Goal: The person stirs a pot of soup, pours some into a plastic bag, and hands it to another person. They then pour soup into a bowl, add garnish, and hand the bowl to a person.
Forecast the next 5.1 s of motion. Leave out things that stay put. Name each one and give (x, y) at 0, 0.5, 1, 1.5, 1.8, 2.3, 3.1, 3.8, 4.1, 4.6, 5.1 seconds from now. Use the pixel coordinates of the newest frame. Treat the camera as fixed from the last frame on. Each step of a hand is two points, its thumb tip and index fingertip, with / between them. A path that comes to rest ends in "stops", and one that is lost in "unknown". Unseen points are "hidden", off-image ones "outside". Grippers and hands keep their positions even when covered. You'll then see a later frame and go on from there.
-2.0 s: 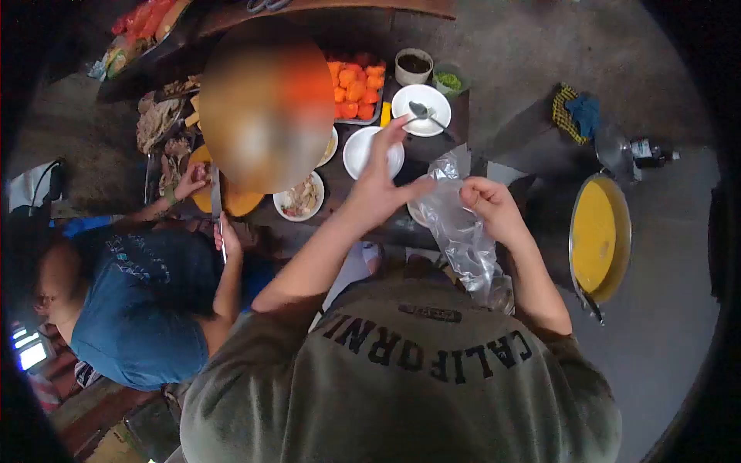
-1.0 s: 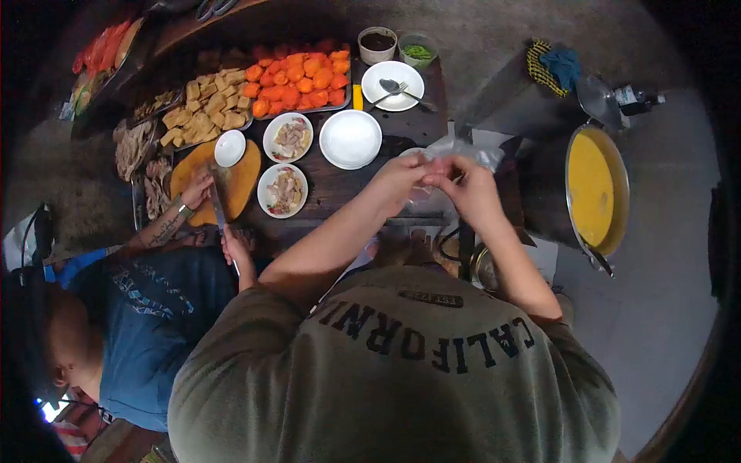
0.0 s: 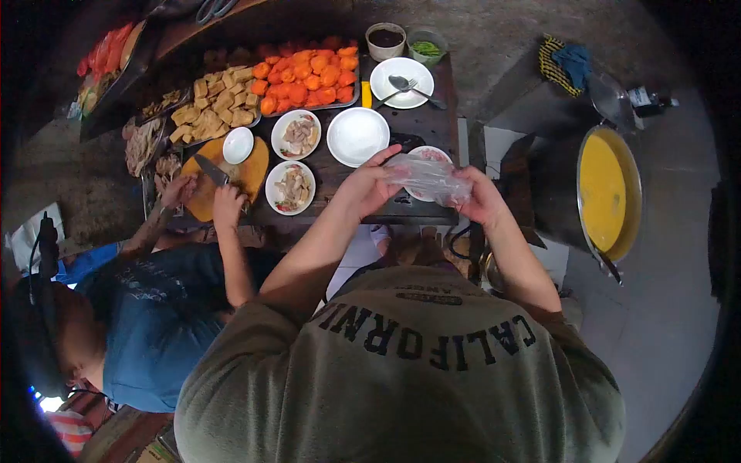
clear plastic bag: (428, 179) (417, 172) (437, 180) (428, 165) (427, 171) (430, 169) (425, 166) (428, 166) (431, 161) (430, 71) (409, 68)
white bowl with pink flower pattern: (427, 171) (427, 171) (427, 171) (427, 171) (427, 171) (427, 171) (427, 171) (427, 171) (429, 165) (428, 77) (407, 73)
small metal garnish spoon: hidden hidden hidden hidden hidden hidden hidden (431, 56) (434, 62) (447, 49) (414, 39)
left hand: (399, 172)/(402, 151) (373, 168)/(375, 148) (404, 183)/(406, 165) (406, 163)/(409, 147) (410, 169)/(406, 155) (412, 169)/(405, 159) (440, 191)/(437, 180) (425, 184)/(409, 178) (433, 179)/(408, 166) (423, 87)/(401, 73) (400, 84)/(380, 73)
right hand: (455, 176)/(444, 170) (464, 182)/(465, 165) (479, 172)/(474, 166) (447, 152)/(440, 145) (442, 156)/(439, 150) (464, 162)/(454, 172) (402, 155)/(412, 175) (444, 46)/(445, 43) (449, 42)/(445, 44) (477, 32)/(470, 32) (448, 23)/(441, 25)

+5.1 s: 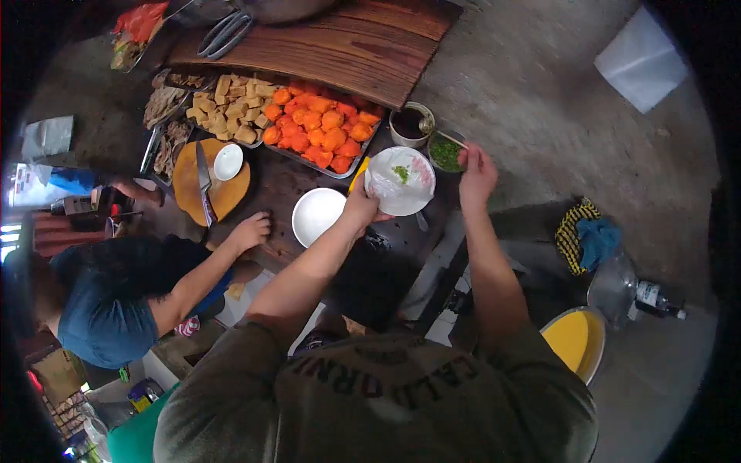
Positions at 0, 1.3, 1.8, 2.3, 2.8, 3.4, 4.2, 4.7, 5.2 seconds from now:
clear plastic bag: (399, 181) (404, 221) (378, 283) (388, 284) (394, 293) (471, 312) (550, 338) (574, 356) (568, 352)
white bowl with pink flower pattern: (399, 182) (402, 222) (375, 280) (385, 280) (390, 290) (465, 305) (545, 331) (570, 349) (564, 346)
long metal ladle: hidden hidden (532, 423) (546, 415) (551, 422) (565, 429) (565, 453) (556, 418) (568, 449)
small metal garnish spoon: (443, 134) (459, 160) (471, 158) (471, 158) hidden hidden hidden hidden hidden
left hand: (378, 196)/(369, 171) (377, 235)/(379, 203) (362, 291)/(364, 265) (364, 298)/(373, 275) (379, 314)/(374, 285) (447, 326)/(455, 297) (530, 343)/(547, 321) (557, 362)/(574, 340) (551, 355)/(568, 336)
right hand: (471, 148)/(463, 146) (472, 165)/(484, 160) (524, 429)/(533, 430) (536, 417)/(538, 417) (536, 412)/(535, 416) (549, 422)/(546, 421) (528, 462)/(532, 454) (492, 431)/(509, 431) (524, 461)/(530, 452)

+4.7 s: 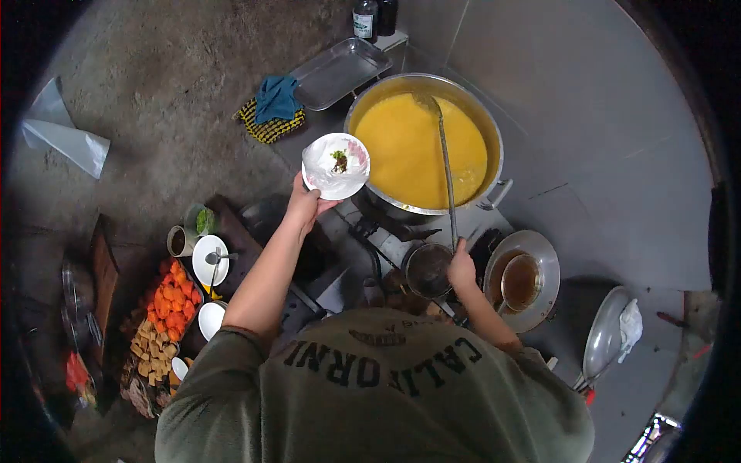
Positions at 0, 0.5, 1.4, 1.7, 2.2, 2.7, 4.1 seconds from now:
clear plastic bag: (335, 166) (341, 169) (340, 175) (348, 172) (380, 151) (369, 150) (372, 143)
white bowl with pink flower pattern: (336, 167) (341, 170) (341, 177) (349, 173) (380, 152) (369, 151) (372, 143)
long metal ladle: (448, 179) (443, 182) (444, 203) (469, 208) (473, 215) (466, 187) (483, 187)
left hand: (320, 195)/(311, 168) (326, 195)/(318, 170) (327, 200)/(319, 177) (337, 191)/(332, 170) (369, 161)/(365, 145) (360, 158)/(364, 148) (360, 153)/(354, 142)
right hand: (453, 262)/(465, 239) (469, 246)/(468, 231) (506, 243)/(492, 236) (551, 263)/(530, 249) (549, 343)/(544, 303) (518, 267)/(512, 243) (571, 291)/(555, 257)

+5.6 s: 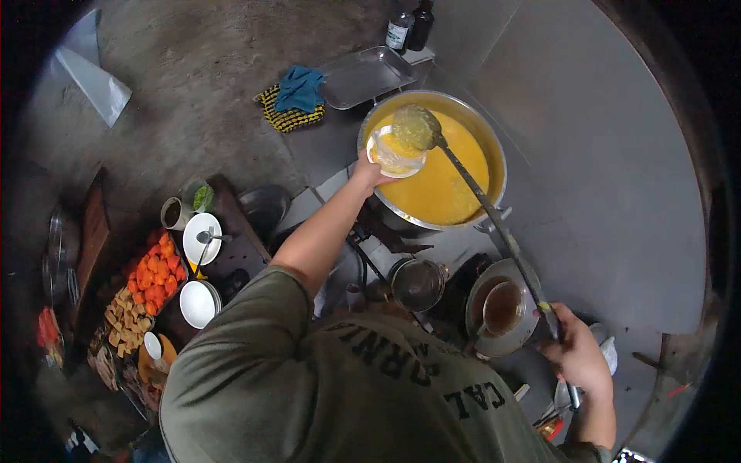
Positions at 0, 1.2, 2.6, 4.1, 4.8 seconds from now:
clear plastic bag: (396, 152) (238, 287) (222, 315) (196, 370) (199, 368)
white bowl with pink flower pattern: (396, 152) (254, 279) (254, 302) stops
long metal ladle: (496, 216) (466, 243) stops
left hand: (384, 162)/(380, 147) (233, 309)/(220, 294) (208, 319)/(203, 311) (188, 371)/(183, 362) (190, 374)/(186, 368)
right hand: (543, 351)/(541, 314) (274, 287)/(271, 290) (233, 295)/(229, 287) (202, 368)/(195, 357) (205, 374)/(195, 364)

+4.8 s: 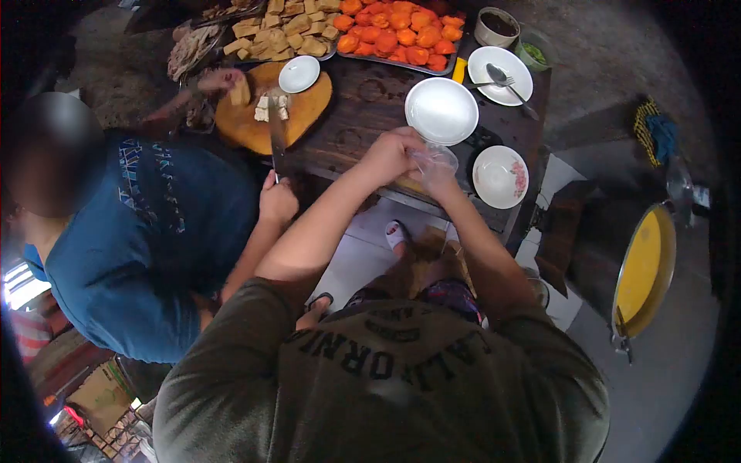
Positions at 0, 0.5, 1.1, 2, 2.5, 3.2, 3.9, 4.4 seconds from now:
clear plastic bag: (426, 168) (391, 159) (407, 173) (266, 295) (351, 147) (426, 157) (421, 170) (420, 197)
left hand: (417, 162)/(425, 152) (374, 147)/(373, 143) (379, 172)/(380, 165) (211, 142)/(234, 114) (370, 181)/(380, 172) (419, 179)/(414, 171) (414, 179)/(409, 164) (420, 187)/(419, 174)
right hand: (404, 176)/(407, 154) (410, 173)/(413, 162) (416, 172)/(416, 164) (182, 249)/(188, 227) (353, 158)/(358, 149) (416, 220)/(418, 183) (415, 231)/(419, 180) (428, 230)/(420, 183)

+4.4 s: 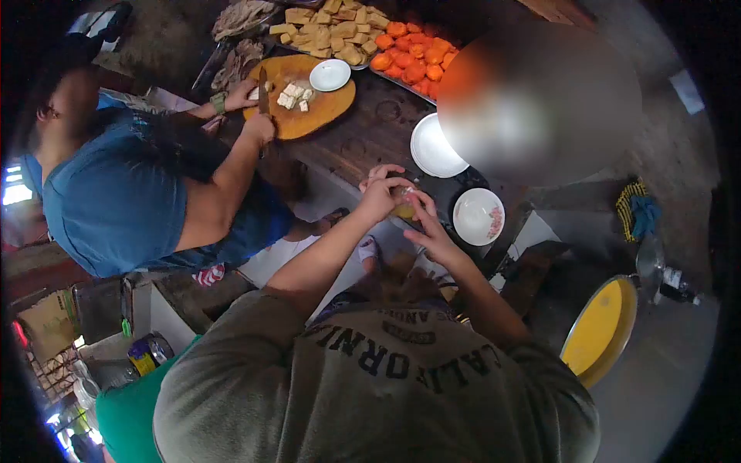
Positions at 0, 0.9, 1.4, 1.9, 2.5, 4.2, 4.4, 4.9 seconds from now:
clear plastic bag: (405, 206) (412, 186) (205, 376) (92, 369) (64, 303) hidden hidden hidden
long metal ladle: (570, 383) (570, 383) (570, 383) (570, 383) (570, 383) (570, 383) (573, 388) (582, 358)
plain white bowl: (438, 146) (438, 146) (438, 146) hidden hidden (463, 135) (460, 150) (440, 160)
left hand: (407, 199)/(409, 188) (411, 193)/(411, 179) (200, 364)/(172, 336) (108, 404)/(102, 395) (120, 397)/(117, 390) (461, 143)/(450, 139) (455, 169)/(448, 167) (440, 188)/(423, 174)
right hand: (405, 233)/(409, 193) (415, 182)/(434, 172) (180, 349)/(170, 343) (61, 348)/(52, 345) (42, 296)/(39, 289) (602, 388)/(598, 390) (584, 383)/(582, 384) (595, 375)/(595, 381)

